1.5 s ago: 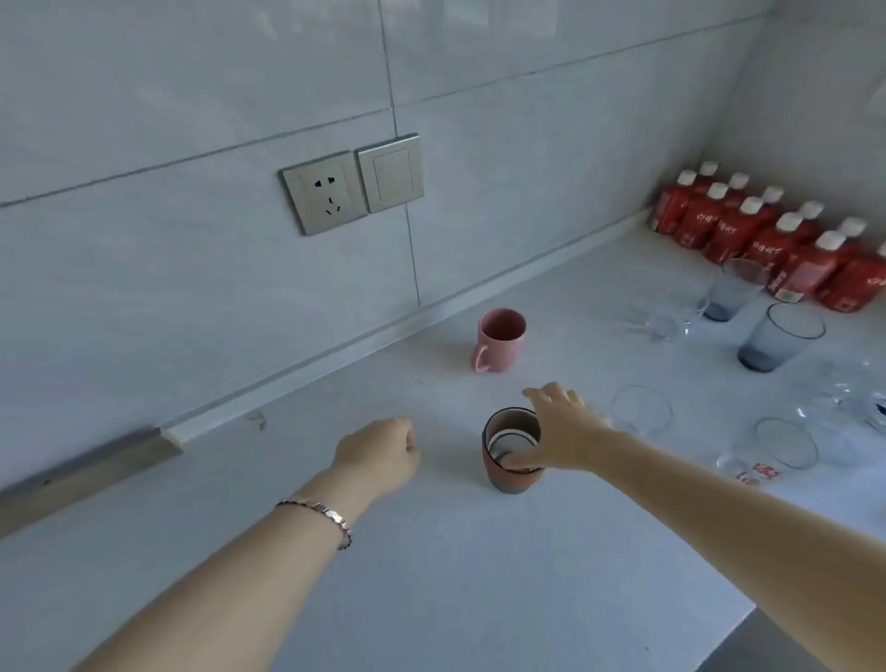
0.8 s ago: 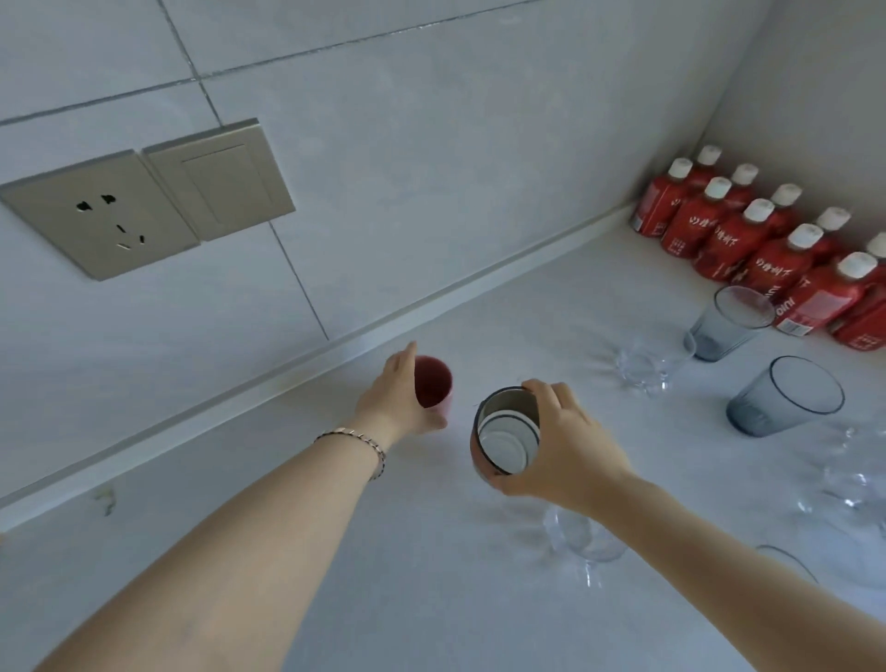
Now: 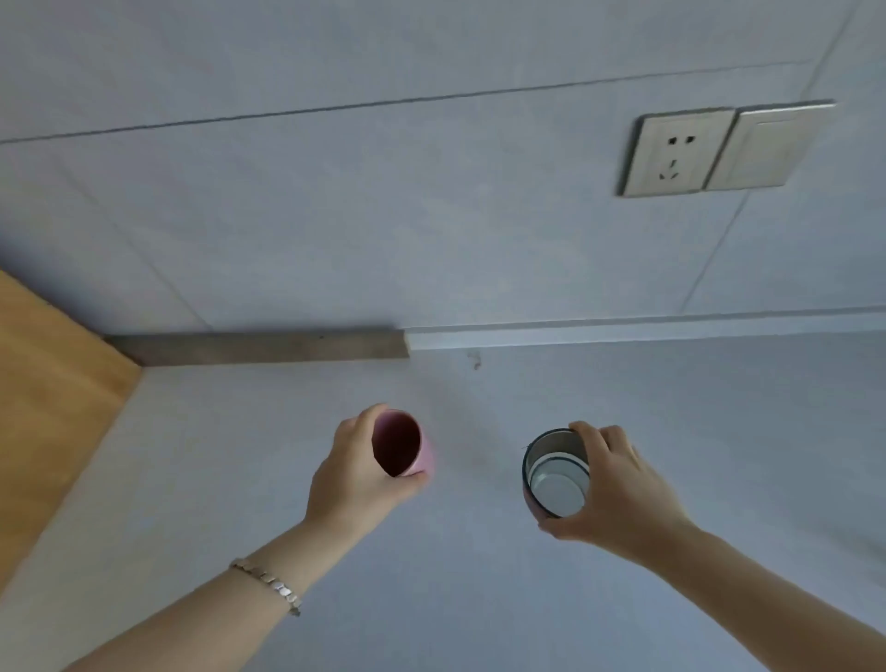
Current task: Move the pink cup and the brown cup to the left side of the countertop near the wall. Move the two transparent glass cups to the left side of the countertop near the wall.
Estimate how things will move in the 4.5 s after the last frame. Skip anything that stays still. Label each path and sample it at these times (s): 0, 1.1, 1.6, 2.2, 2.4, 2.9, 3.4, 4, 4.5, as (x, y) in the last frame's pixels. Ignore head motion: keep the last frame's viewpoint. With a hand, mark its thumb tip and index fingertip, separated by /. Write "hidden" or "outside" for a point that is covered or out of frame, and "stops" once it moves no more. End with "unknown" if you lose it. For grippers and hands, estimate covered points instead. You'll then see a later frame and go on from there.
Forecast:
pink ceramic mug: (400, 445) (108, 363) (110, 363) (106, 371) stops
brown cup with orange band: (558, 475) (214, 394) (200, 369) (185, 366) stops
clear glass mug: outside outside outside outside outside outside outside (567, 474) (238, 401)
clear glass with red print: outside outside outside outside outside outside outside (750, 501) (359, 430)
left hand: (431, 478)/(399, 411) (139, 374)/(108, 347) (108, 388)/(93, 347) (265, 459)/(258, 464) (407, 495)/(405, 504) (822, 592)/(837, 608) outside (611, 515)/(582, 432) (220, 427)/(219, 371)
right hand: (529, 517)/(563, 419) (136, 407)/(185, 348) (135, 385)/(187, 335) (344, 495)/(366, 471) (535, 565)/(547, 535) outside outside (748, 519)/(760, 453) (314, 447)/(344, 388)

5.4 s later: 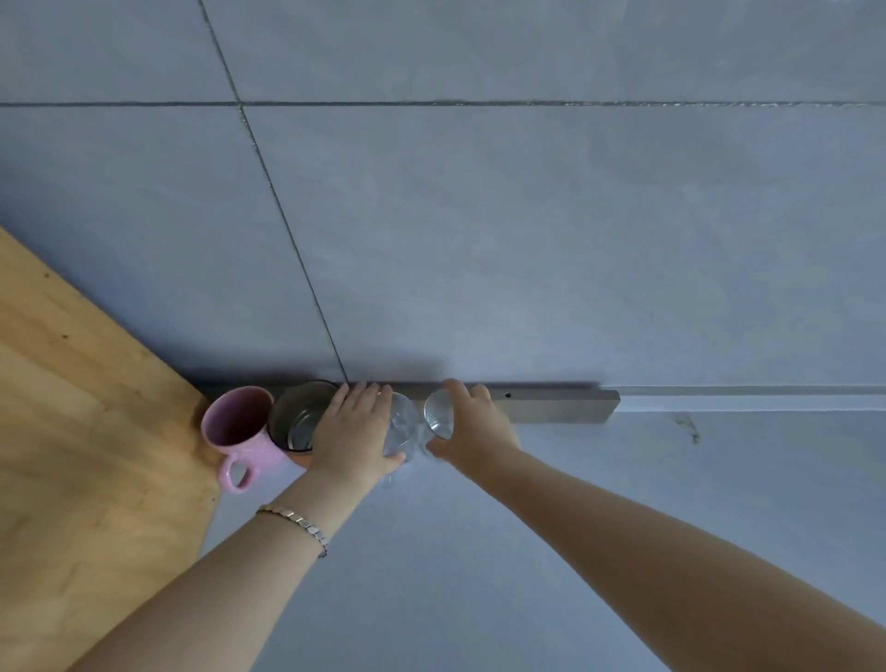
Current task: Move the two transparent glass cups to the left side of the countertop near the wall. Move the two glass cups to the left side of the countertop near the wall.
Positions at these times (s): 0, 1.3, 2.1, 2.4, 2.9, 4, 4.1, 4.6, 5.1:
gray ribbed glass: outside outside outside outside outside (397, 566) (391, 557) (370, 556) (228, 513)
glass mug with black logo: outside outside outside outside outside (505, 446) (501, 443) (495, 428) (495, 429)
left hand: (411, 438)/(389, 368) outside outside outside outside (434, 619)/(378, 541) (429, 605)/(373, 528) (404, 602)/(350, 527) (250, 546)/(192, 509)
right hand: (431, 440)/(444, 378) outside outside outside outside (540, 437)/(488, 409) (535, 434)/(477, 405) (486, 450)/(510, 391) (516, 515)/(530, 484)

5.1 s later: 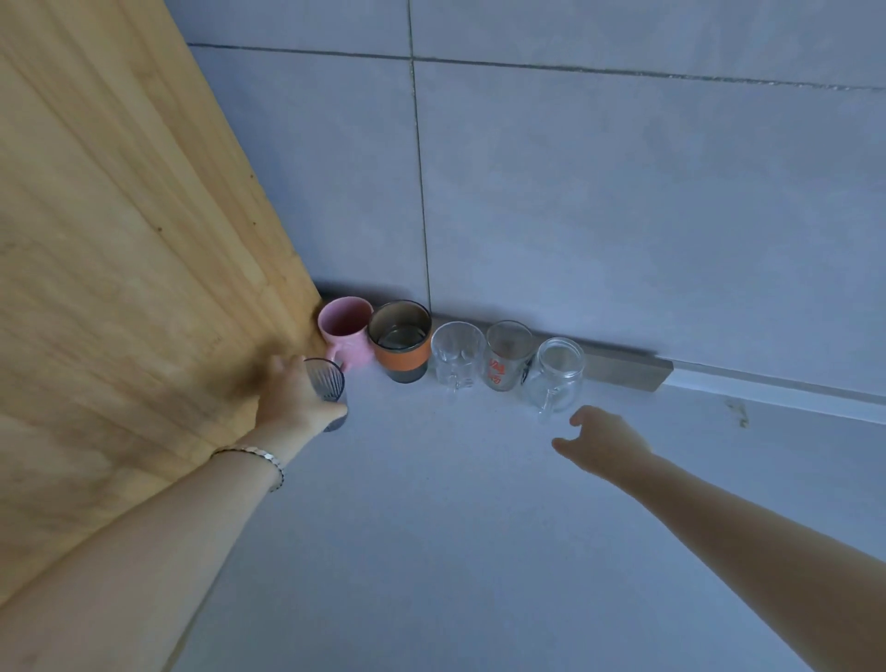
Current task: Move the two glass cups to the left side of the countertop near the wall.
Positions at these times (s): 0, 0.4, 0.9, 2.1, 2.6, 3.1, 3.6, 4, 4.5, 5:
gray ribbed glass: (325, 392) (318, 387) (304, 379) stops
clear glass mug: outside outside outside outside outside outside outside (485, 521) (380, 402) (377, 388)
clear glass mug: outside outside outside outside outside outside outside (644, 539) (504, 480) (429, 416)
left hand: (346, 409)/(309, 374) (330, 394)/(301, 368) (586, 501)/(588, 509) outside outside outside outside (498, 582)/(492, 475) (387, 434)/(381, 372) (377, 408)/(372, 362)
right hand: (557, 436)/(573, 420) (550, 456)/(555, 436) (697, 563)/(688, 531) unknown

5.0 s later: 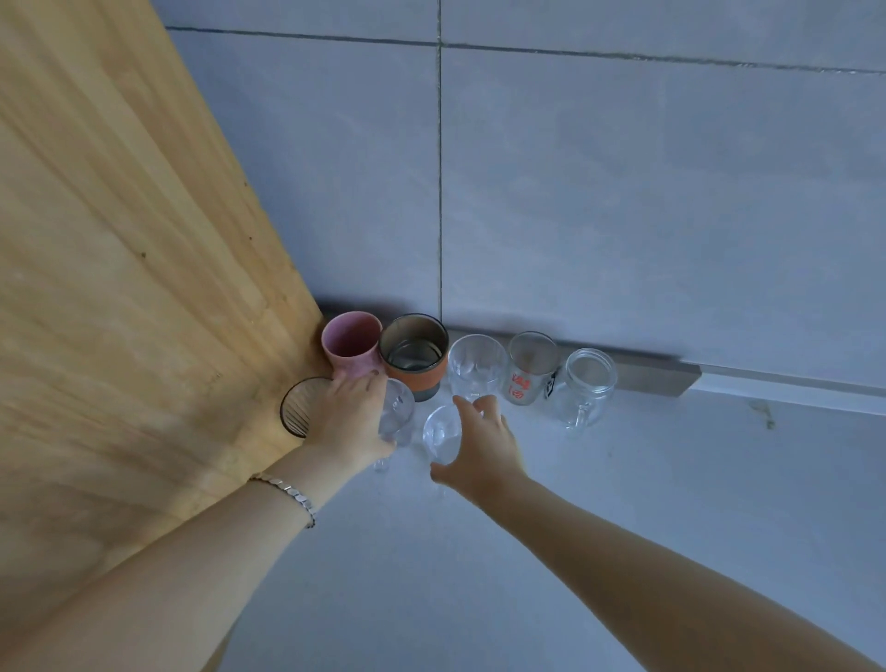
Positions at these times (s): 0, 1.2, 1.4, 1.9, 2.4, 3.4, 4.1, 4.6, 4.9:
clear glass mug: (444, 435) hidden hidden hidden hidden hidden (435, 414) stops
gray ribbed glass: outside outside outside outside outside outside outside outside (500, 566)
clear glass mug: outside outside outside outside outside outside outside outside (634, 559)
left hand: (396, 436)/(386, 384) outside outside outside outside unknown
right hand: (432, 467)/(454, 397) outside unknown

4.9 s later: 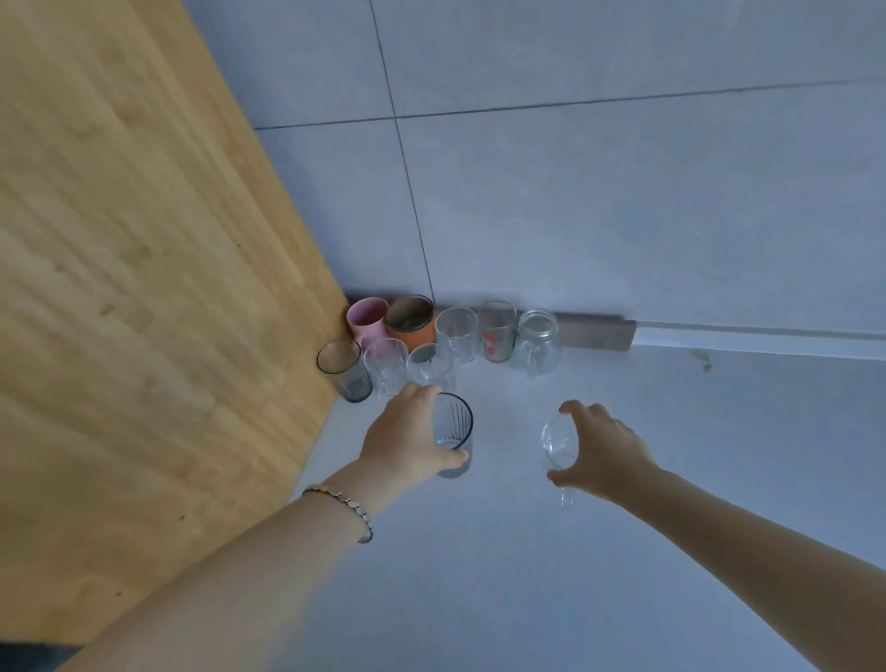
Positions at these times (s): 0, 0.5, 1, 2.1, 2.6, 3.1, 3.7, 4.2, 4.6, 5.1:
gray ribbed glass: (450, 432) (492, 368) (488, 372) hidden hidden hidden hidden hidden (478, 370) (478, 370)
clear glass mug: (561, 446) (537, 399) (530, 397) hidden hidden hidden hidden hidden (523, 385) (523, 385)
left hand: (468, 451)/(440, 384) (495, 378)/(484, 335) (489, 375)/(486, 325) outside unknown
right hand: (543, 474)/(557, 405) (512, 406)/(537, 359) (498, 400)/(549, 372) outside unknown

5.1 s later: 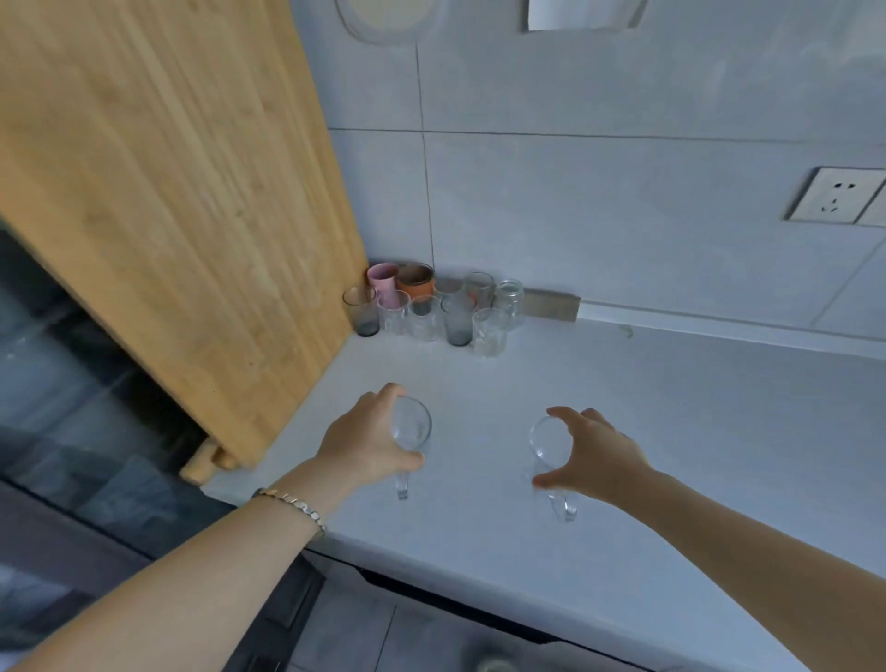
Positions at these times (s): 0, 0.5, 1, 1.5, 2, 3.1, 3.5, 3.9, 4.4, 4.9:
clear glass mug: (408, 431) (346, 345) (350, 341) (355, 344) (344, 342) hidden hidden hidden hidden hidden
clear glass mug: (552, 452) (433, 342) (389, 341) (373, 337) (370, 336) hidden hidden hidden hidden hidden
left hand: (425, 456)/(407, 392) (353, 350)/(341, 313) (349, 337)/(347, 315) (349, 338)/(349, 304) (349, 342)/(351, 303) outside outside unknown
right hand: (527, 484)/(542, 409) (413, 361)/(434, 318) (372, 352)/(397, 324) (352, 344)/(397, 328) (361, 358)/(395, 348) unknown

